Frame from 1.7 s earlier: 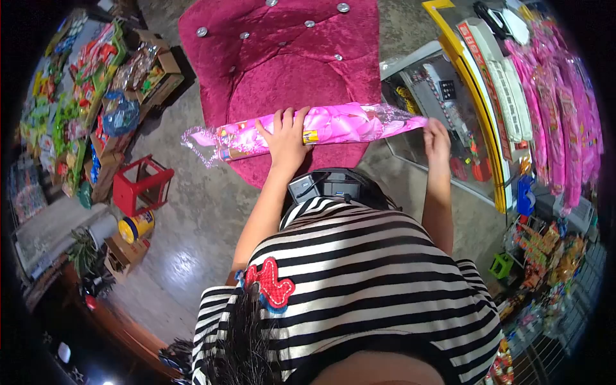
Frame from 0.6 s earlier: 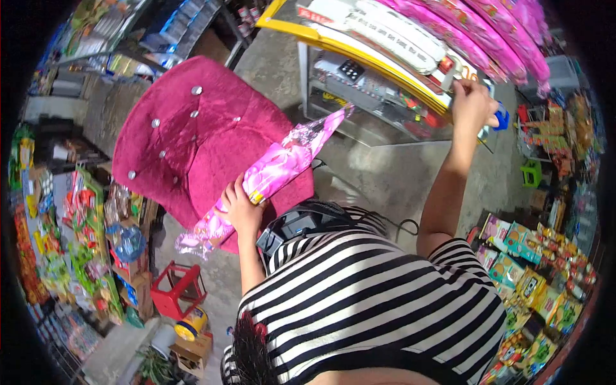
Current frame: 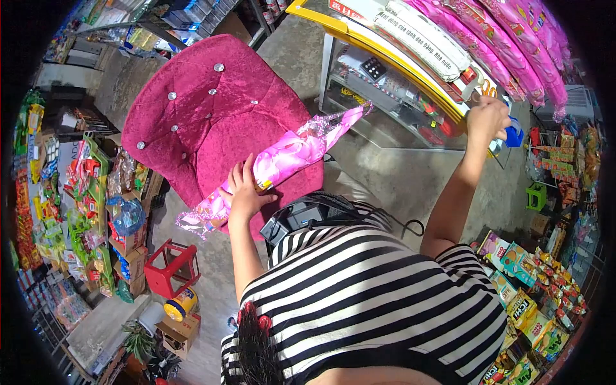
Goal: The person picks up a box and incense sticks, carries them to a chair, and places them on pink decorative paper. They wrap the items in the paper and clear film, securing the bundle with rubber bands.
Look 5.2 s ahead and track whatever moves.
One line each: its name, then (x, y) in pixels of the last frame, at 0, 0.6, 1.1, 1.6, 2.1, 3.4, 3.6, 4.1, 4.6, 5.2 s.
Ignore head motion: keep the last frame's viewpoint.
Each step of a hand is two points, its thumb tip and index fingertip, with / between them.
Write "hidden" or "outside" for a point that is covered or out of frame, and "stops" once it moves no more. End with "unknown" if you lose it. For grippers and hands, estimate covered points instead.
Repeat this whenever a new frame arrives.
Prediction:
pink paper and film wrapped bundle: (272, 165) (265, 168) (265, 168) (265, 168) (268, 163) (262, 167) (261, 169) (265, 166) (253, 179) (241, 185)
yellow rubber band: hidden (321, 150) (338, 145) (330, 161) hidden hidden hidden hidden hidden (214, 148)
left hand: (273, 199)/(250, 158) (326, 156)/(318, 151) (337, 149)/(331, 148) (321, 149)/(315, 157) (316, 150)/(306, 108) (311, 139)/(309, 122) (317, 140)/(311, 125) (326, 145)/(310, 115) (229, 192)/(212, 186) (202, 226)/(208, 220)
right hand: (482, 101)/(483, 101) (324, 140)/(324, 139) (340, 141)/(341, 137) (359, 127)/(348, 166) (342, 149)/(336, 146) (313, 132)/(311, 123) (312, 126)/(311, 119) (322, 125)/(317, 121) (323, 168)/(330, 171) (219, 155)/(212, 135)

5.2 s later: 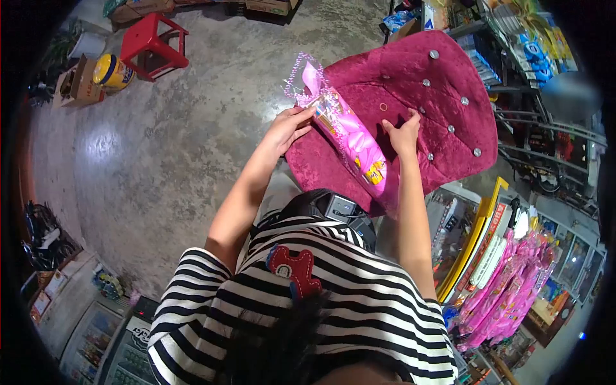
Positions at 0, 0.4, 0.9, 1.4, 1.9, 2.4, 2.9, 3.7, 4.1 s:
pink paper and film wrapped bundle: (357, 144) (351, 143) (345, 142) (332, 150) (336, 158) (338, 160) (332, 156) (320, 158) (331, 155)
left hand: (311, 109)/(312, 111) (311, 96)/(309, 109) (310, 105)/(309, 108) (289, 126)/(292, 126) (291, 128)/(293, 129) (292, 126)/(292, 118) (279, 135)/(286, 122) (283, 124)/(285, 103) (289, 118)/(291, 113)
right hand: (385, 119)/(404, 110) (325, 85)/(333, 81) (322, 92)/(329, 84) (312, 100)/(308, 95) (308, 113)/(305, 108) (310, 113)/(306, 109) (315, 100)/(315, 93) (316, 133)/(323, 115) (308, 150)/(325, 120)

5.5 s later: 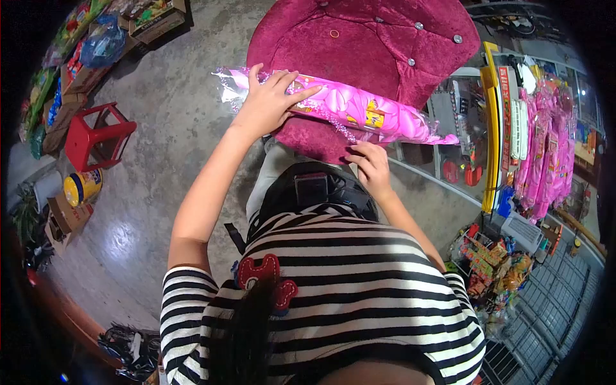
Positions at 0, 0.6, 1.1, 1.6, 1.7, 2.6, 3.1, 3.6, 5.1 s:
pink paper and film wrapped bundle: (337, 104) (344, 102) (350, 102) (346, 104) (346, 103) (359, 110) (357, 110) (352, 107) (367, 98)
left hand: (291, 106)/(320, 86) (296, 115)/(319, 102) (312, 118)/(327, 110) (319, 116)/(338, 110) (319, 118)/(334, 113) (358, 126)/(380, 108) (357, 129)/(376, 100) (356, 128)/(374, 95) (372, 106)/(397, 93)
right hand: (356, 165)/(348, 158) (376, 144)/(374, 141) (385, 152)/(380, 143) (394, 166)/(391, 156) (388, 168)/(386, 162) (368, 156)/(370, 152) (365, 155)/(368, 155) (366, 154)/(368, 154) (377, 117)/(377, 121)

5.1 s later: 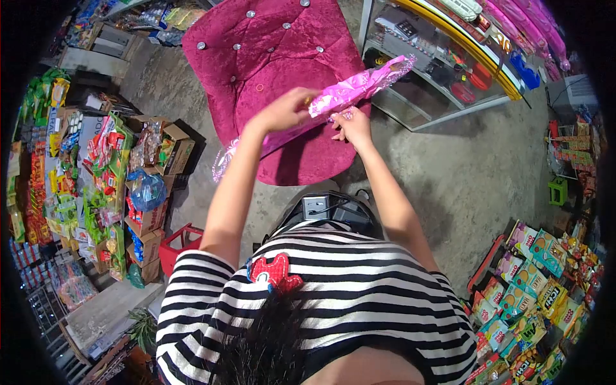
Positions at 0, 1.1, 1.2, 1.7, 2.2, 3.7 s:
pink paper and film wrapped bundle: (306, 112) (295, 122) (294, 123) (297, 122) (297, 110) (312, 99)
left hand: (308, 116)/(317, 88) (326, 124)/(316, 97) (322, 126)/(320, 103) (297, 128)/(316, 111) (295, 126)/(308, 94) (328, 112)/(341, 91)
right hand: (332, 115)/(338, 116) (343, 124)/(344, 120) (344, 123)/(345, 122) (341, 125)/(343, 123) (333, 109)/(340, 117) (351, 106)/(347, 107)

